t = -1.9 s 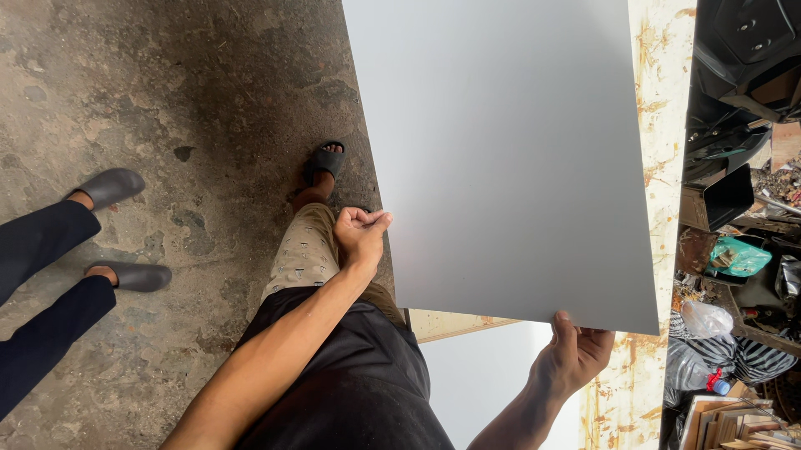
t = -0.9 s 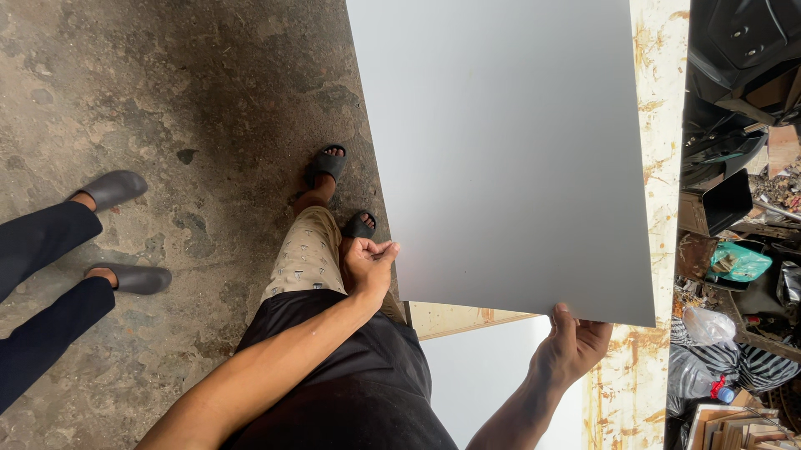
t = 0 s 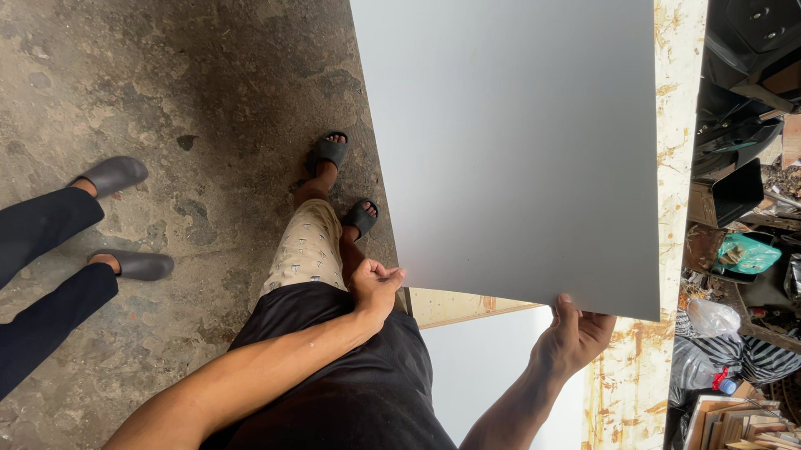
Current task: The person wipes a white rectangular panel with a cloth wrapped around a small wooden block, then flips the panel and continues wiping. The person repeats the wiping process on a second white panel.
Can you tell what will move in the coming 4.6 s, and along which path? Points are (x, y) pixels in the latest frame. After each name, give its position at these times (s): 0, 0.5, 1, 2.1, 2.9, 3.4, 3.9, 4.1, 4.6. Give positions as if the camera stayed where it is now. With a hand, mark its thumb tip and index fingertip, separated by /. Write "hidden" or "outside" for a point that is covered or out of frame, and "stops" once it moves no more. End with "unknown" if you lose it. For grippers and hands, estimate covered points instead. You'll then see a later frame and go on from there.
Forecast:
white rectangular panel: (516, 112) (518, 120) (510, 112) (492, 101) (470, 36) (499, 23) (495, 50) (502, 71) (502, 71)
left hand: (403, 272)/(384, 273) (404, 276)/(386, 276) (402, 272)/(389, 269) (390, 237)/(401, 225) (444, 92)/(473, 93) (539, 40)/(567, 45) (554, 79)/(569, 63) (551, 145)/(567, 127) (530, 161)/(550, 154)
right hand: (562, 296)/(593, 284) (562, 296)/(593, 284) (563, 283)/(585, 282) (555, 261)/(568, 260) (541, 257)/(549, 255) (537, 252)/(547, 258) (454, 152)/(465, 145) (533, 216)/(545, 210) (455, 226)/(468, 226)

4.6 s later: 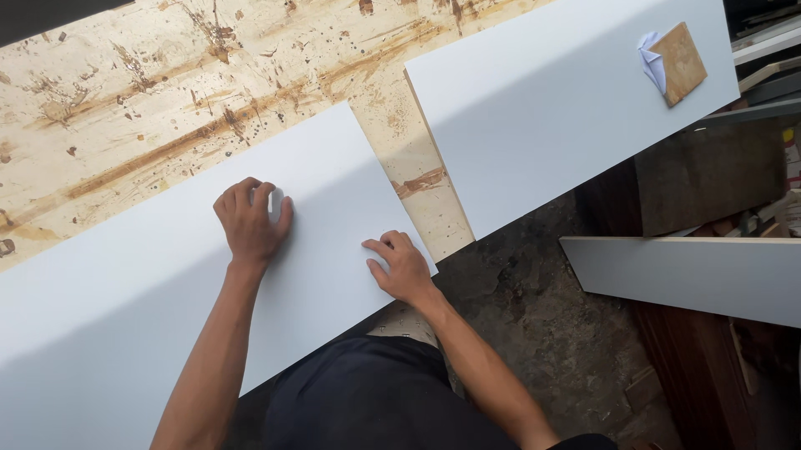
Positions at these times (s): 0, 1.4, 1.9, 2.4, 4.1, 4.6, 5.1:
white rectangular panel: (213, 278) (195, 305) (200, 296) (206, 310) hidden hidden (174, 295)
small wooden block: (680, 63) (680, 63) (680, 63) (680, 63) (680, 63) (684, 63) (633, 96)
white cloth: (652, 61) (652, 61) (652, 61) (652, 61) (652, 61) (638, 60) (586, 98)
left hand: (281, 201)/(266, 189) outside outside outside unknown

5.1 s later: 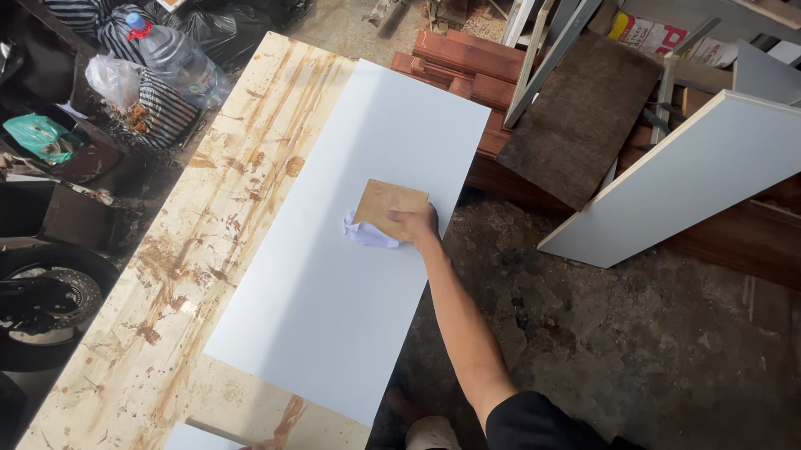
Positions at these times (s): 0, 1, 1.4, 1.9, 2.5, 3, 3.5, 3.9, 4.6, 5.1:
small wooden block: (392, 209) outside outside outside outside outside outside outside outside outside
white cloth: (368, 233) outside outside outside outside outside outside outside outside outside
left hand: (284, 419)/(282, 420) outside outside outside outside outside outside outside outside outside
right hand: (381, 216)/(411, 207) outside outside outside outside outside outside outside outside outside

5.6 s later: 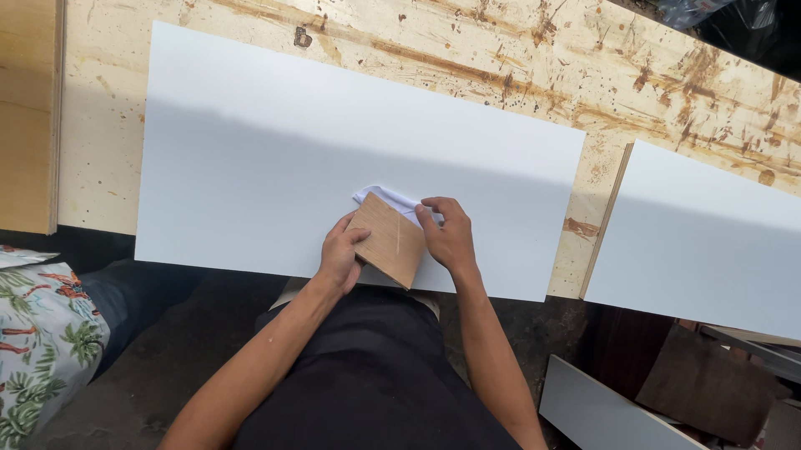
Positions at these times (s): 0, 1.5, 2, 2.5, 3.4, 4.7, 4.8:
small wooden block: (387, 240) (373, 241) (388, 249) (388, 257) (353, 267) (367, 284) (367, 287)
white cloth: (396, 201) (396, 216) (382, 244) (411, 270) (333, 242) (372, 264) (367, 268)
small folded white cloth scrap: hidden hidden (359, 205) (359, 205) (382, 267) hidden hidden
left hand: (368, 232)/(363, 210) (366, 239)/(364, 219) (387, 283)/(343, 182) (376, 267)/(383, 270) (353, 269)/(350, 258) (356, 278)/(347, 230) (356, 278)/(349, 233)
right hand: (411, 206)/(415, 202) (386, 235)/(402, 197) (405, 256)/(398, 248) (449, 275)/(433, 255) (353, 265)/(341, 261) (410, 289)/(430, 289) (404, 270)/(405, 264)

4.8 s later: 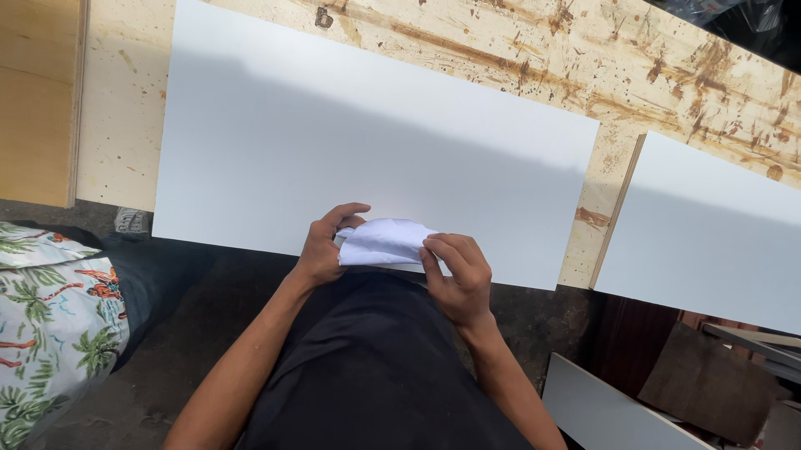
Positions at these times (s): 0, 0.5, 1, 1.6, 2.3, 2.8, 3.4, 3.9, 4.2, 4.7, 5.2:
small wooden block: (386, 262) (378, 257) (371, 252) (381, 257) (392, 241) (402, 193) (416, 124) (412, 224) (453, 142) (427, 261) (487, 157)
white cloth: (387, 243) (366, 244) (367, 232) (392, 221) (394, 204) (406, 156) (421, 87) (422, 186) (463, 106) (439, 224) (501, 123)
left hand: (374, 254)/(368, 209) (363, 250)/(363, 218) (366, 247)/(348, 238) (386, 229)/(376, 205) (371, 249)/(384, 203) (382, 207)/(395, 157) (398, 145)/(410, 92) (392, 228)/(413, 185) (434, 152)/(452, 107) (409, 265)/(428, 225) (469, 169)/(488, 127)
right hand: (425, 243)/(427, 237) (382, 245)/(384, 233) (383, 246)/(386, 234) (387, 277)/(390, 213) (400, 265)/(392, 208) (408, 215)/(402, 160) (421, 148)/(416, 95) (415, 240)/(418, 189) (451, 163)/(458, 111) (429, 275)/(438, 226) (484, 178)/(493, 129)

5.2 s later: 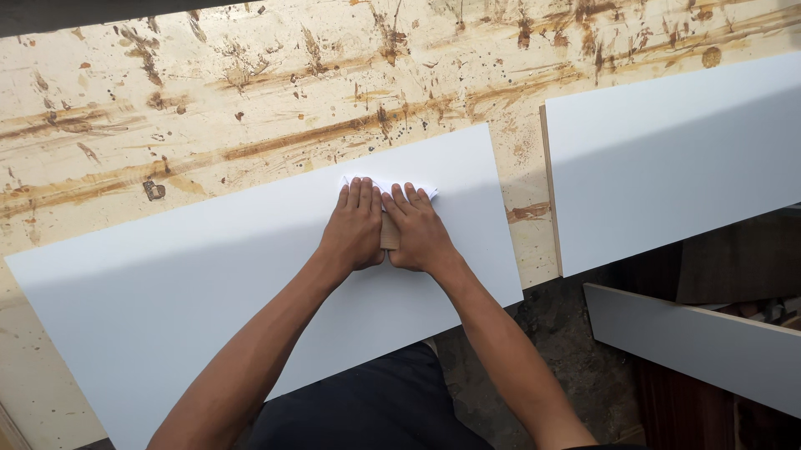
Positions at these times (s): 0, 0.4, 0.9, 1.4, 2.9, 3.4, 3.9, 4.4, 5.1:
small wooden block: (389, 228) (397, 296) (408, 302) (443, 197) (475, 161) (518, 146) (449, 325) (459, 268) (473, 225)
white cloth: (387, 188) (395, 256) (410, 260) (450, 162) (484, 127) (529, 108) (460, 282) (454, 277) (479, 186)
left hand: (377, 248)/(378, 195) (380, 314)/(383, 260) (391, 311)/(400, 260) (423, 217)/(434, 164) (456, 169)/(468, 124) (449, 174)/(452, 115) (425, 342)/(446, 288) (426, 270)/(427, 280) (458, 238)/(462, 192)
right hand: (396, 250)/(382, 198) (404, 317)/(391, 264) (414, 315)/(406, 267) (445, 221)/(442, 170) (481, 174)/(477, 127) (525, 170)/(521, 137) (468, 332)/(451, 301) (481, 291)/(454, 273) (480, 236)/(475, 191)

